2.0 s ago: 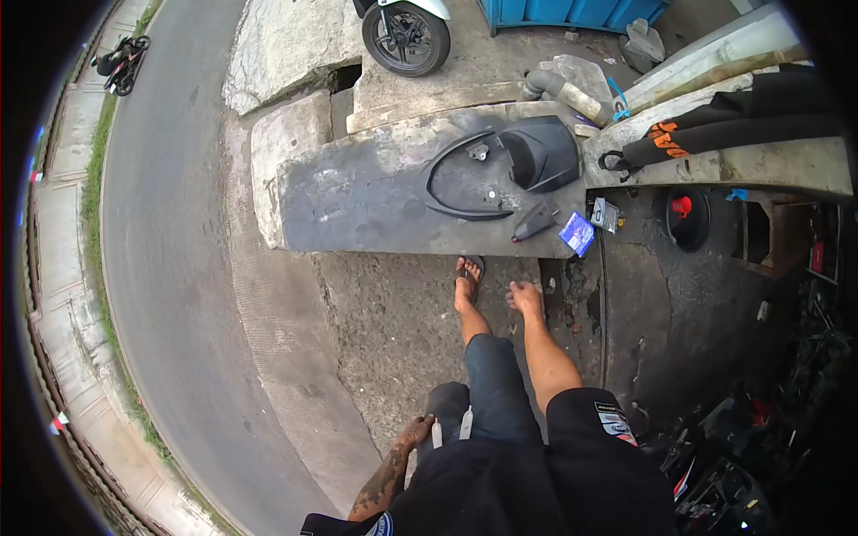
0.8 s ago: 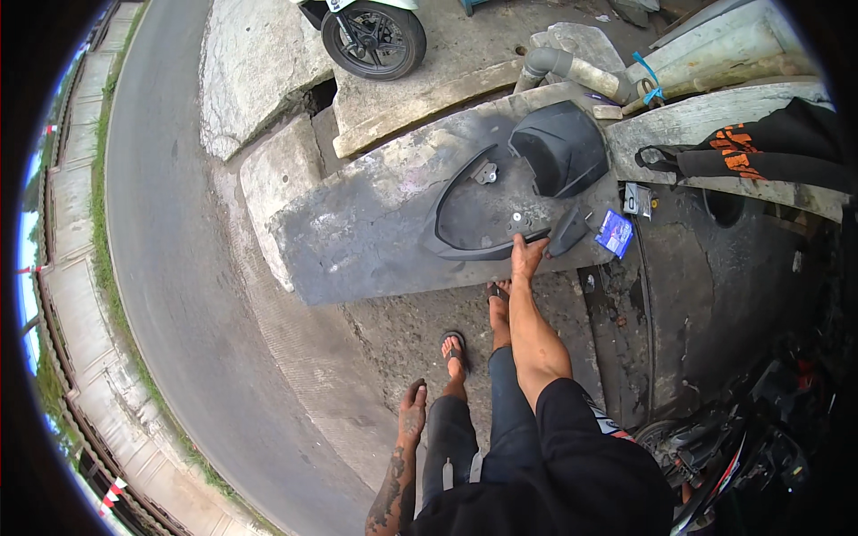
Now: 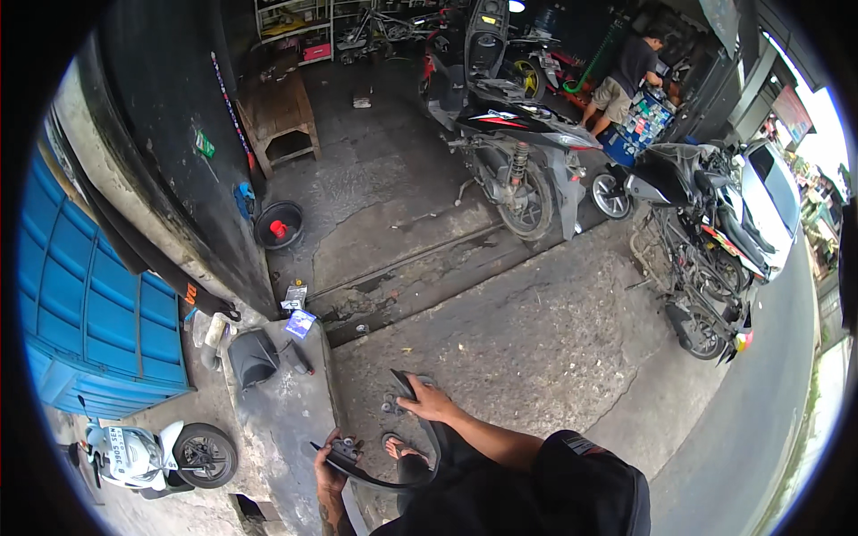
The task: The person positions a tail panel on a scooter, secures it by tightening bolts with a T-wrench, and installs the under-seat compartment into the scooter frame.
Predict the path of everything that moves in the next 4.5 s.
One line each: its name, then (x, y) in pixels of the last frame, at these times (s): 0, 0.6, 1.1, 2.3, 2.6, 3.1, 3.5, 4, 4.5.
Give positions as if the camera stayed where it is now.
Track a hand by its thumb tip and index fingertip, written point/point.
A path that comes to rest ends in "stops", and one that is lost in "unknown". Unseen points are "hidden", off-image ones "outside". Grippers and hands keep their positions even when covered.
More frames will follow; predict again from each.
black U-shaped tail panel (grab rail): (426, 482) (548, 418) (588, 382) (564, 207) (558, 197) (554, 180) (543, 184) (544, 186) (527, 189)
left hand: (328, 445)/(337, 427) (474, 358)/(483, 350) (528, 308)/(536, 305) (487, 139)/(491, 145) (483, 129)/(487, 135) (479, 121)/(483, 129) (473, 120)/(479, 127) (473, 121)/(477, 128) (461, 122)/(464, 129)
right hand: (399, 400)/(406, 375) (546, 320)/(549, 305) (594, 303)/(597, 289) (592, 149)/(588, 147) (577, 132)/(572, 125) (573, 141)/(569, 135) (573, 145)/(567, 133) (572, 142)/(568, 131) (558, 149)/(553, 151)

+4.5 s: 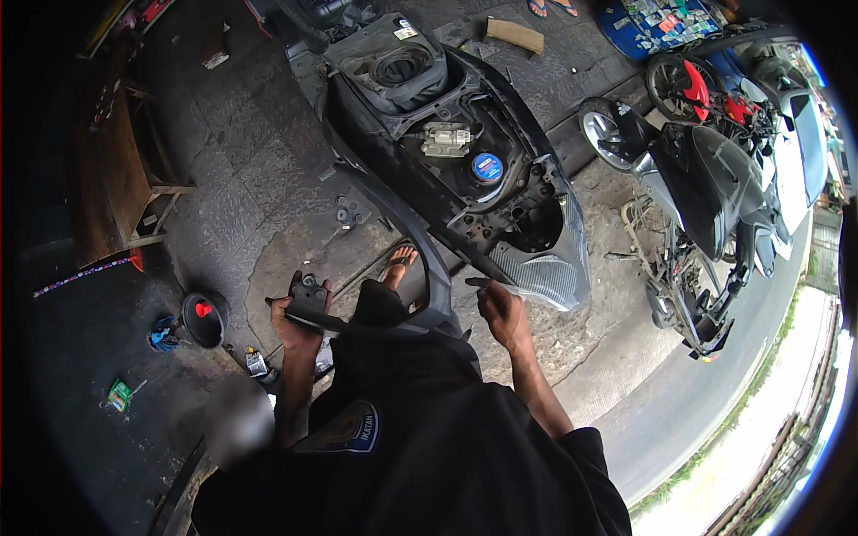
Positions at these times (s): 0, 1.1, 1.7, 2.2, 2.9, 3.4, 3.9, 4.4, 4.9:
black U-shaped tail panel (grab rail): (436, 316) (455, 324) (471, 335) (480, 355) (471, 345) (423, 323) (438, 339) (473, 404) (474, 421)
small metal bolts: (479, 283) hidden hidden hidden (573, 325) (511, 312) (459, 302) hidden hidden
left hand: (286, 298)/(301, 270) (303, 282)/(321, 255) (330, 257)/(348, 231) (348, 274)/(368, 247) (320, 286)/(341, 258) (271, 291)/(285, 262) (288, 334)/(294, 301) (356, 417)/(350, 387) (367, 429)/(362, 401)
right hand: (485, 293)/(477, 282) (412, 209)/(418, 195) (470, 221)/(476, 199) (471, 208)/(486, 193) (579, 323)/(561, 311) (511, 307)/(506, 317) (460, 302)/(455, 291) (386, 322)/(375, 317) (381, 351)/(372, 347)

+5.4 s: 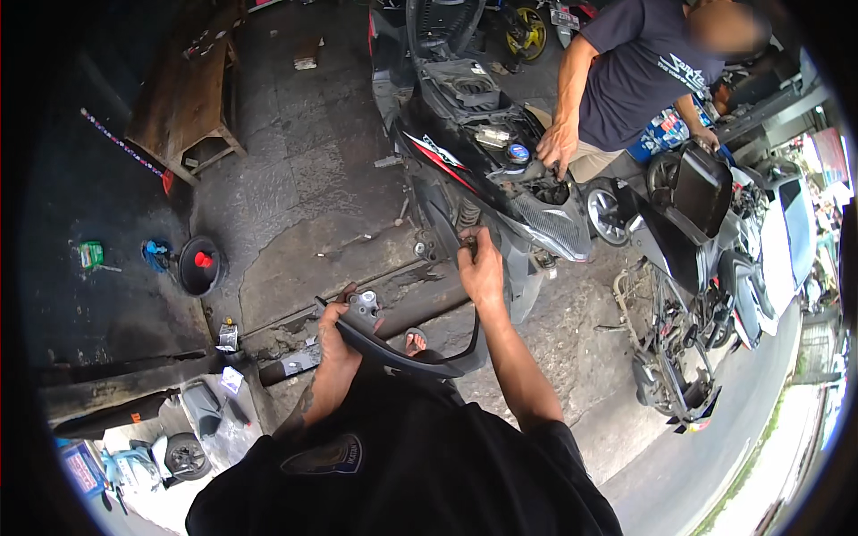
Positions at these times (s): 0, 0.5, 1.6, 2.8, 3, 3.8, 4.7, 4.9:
black U-shaped tail panel (grab rail): (466, 363) (539, 326) (593, 244) (595, 252) (595, 251) (586, 253) (582, 250) (583, 257)
left hand: (343, 302)/(355, 281) (420, 248)/(434, 229) (495, 166)/(506, 167) (505, 179)/(498, 207) (501, 183)/(491, 203) (494, 205)/(479, 207) (527, 217)/(538, 252) (538, 234)/(543, 271)
right hand: (465, 241)/(470, 235) (526, 212)/(533, 205) (579, 170)/(579, 161) (590, 195)/(593, 188) (589, 197)/(591, 189) (581, 195)/(587, 183) (568, 188)/(566, 183) (587, 181)/(586, 173)

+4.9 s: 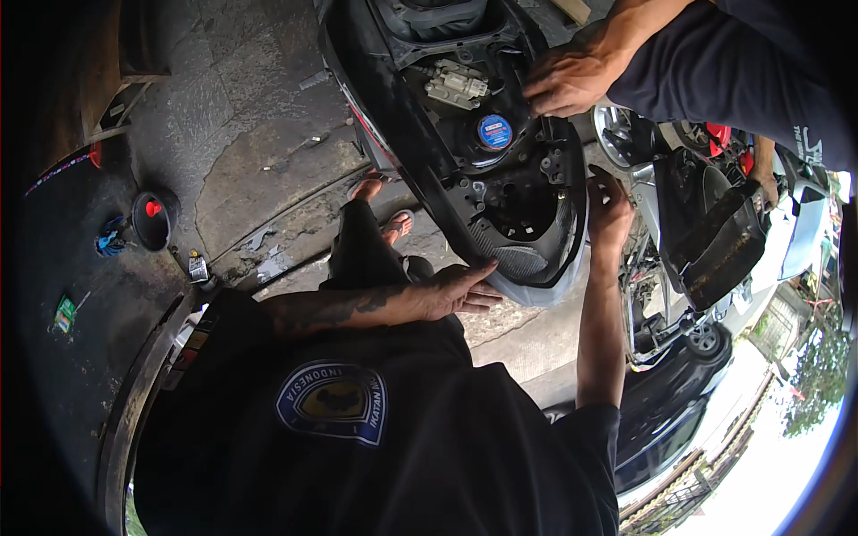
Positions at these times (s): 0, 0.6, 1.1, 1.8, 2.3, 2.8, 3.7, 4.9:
black U-shaped tail panel (grab rail): (544, 293) (546, 294) (534, 293) (544, 291) (551, 292) (553, 297) (550, 298) (506, 270)
left hand: (494, 258)/(497, 281) (436, 137)/(443, 123) (464, 165)/(469, 162) (467, 166)/(468, 164) (460, 166)/(461, 172) (455, 171)/(458, 177) (433, 182)/(460, 175) (408, 155)/(429, 146)
right hand: (593, 180)/(596, 165) (558, 277)/(572, 267) (547, 283)/(550, 285) (496, 215)/(497, 196) (475, 208)/(484, 195) (479, 208)/(486, 196) (475, 195)/(477, 189) (456, 192)/(459, 175)

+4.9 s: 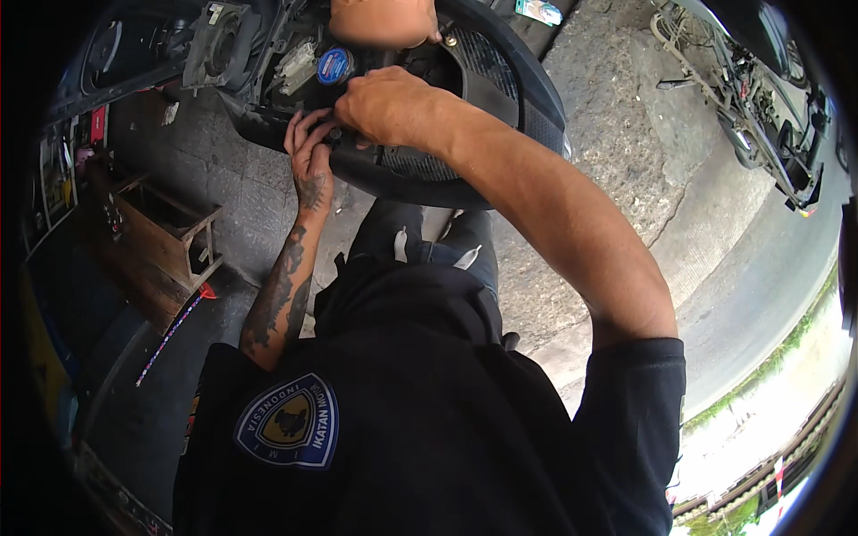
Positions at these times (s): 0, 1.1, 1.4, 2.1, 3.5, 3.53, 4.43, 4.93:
black U-shaped tail panel (grab rail): (536, 167) (566, 164) (563, 154) (553, 152) (554, 146) (558, 151) stops
left hand: (325, 148)/(338, 123) (354, 135)/(373, 116) (358, 136)/(377, 114) (354, 135)/(341, 103) (355, 137)/(339, 104) (356, 137)/(341, 104) (357, 139)/(341, 101) (374, 127)/(365, 112)
right hand: (363, 143)/(358, 126) (393, 140)/(382, 117) (394, 140)/(389, 114) (376, 135)/(364, 116) (374, 133)/(365, 113) (376, 134)/(367, 114) (395, 134)/(389, 108) (402, 146)/(394, 118)

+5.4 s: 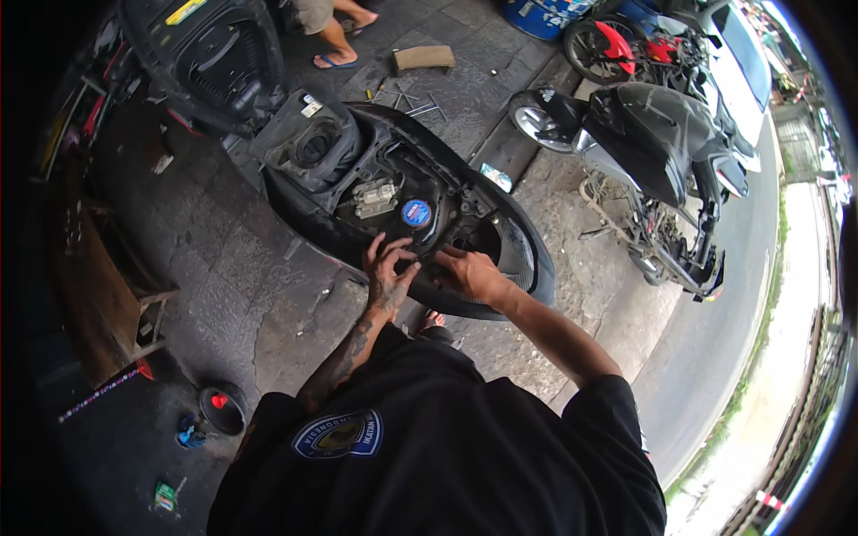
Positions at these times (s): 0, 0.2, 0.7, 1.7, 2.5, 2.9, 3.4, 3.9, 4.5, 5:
black U-shaped tail panel (grab rail): (539, 300) (531, 291) (517, 308) (499, 295) (515, 273) (516, 270) (513, 284) (485, 324) (488, 330) (479, 195)
left hand: (417, 266)/(412, 258) (413, 266)/(411, 257) (410, 269)/(409, 260) (415, 259)/(399, 251) (408, 254)/(405, 241) (434, 255)/(414, 259) (432, 256)/(415, 249) (399, 290)/(382, 296) (405, 297)/(383, 285) (408, 165)/(372, 160)
right hand: (441, 275)/(443, 261) (432, 263)/(442, 248) (475, 202)/(477, 205) (450, 188)/(456, 190) (450, 187)/(463, 175) (472, 205)/(475, 188) (470, 207)/(473, 196) (440, 235)/(438, 233) (490, 170)/(475, 162) (473, 136)/(476, 139)

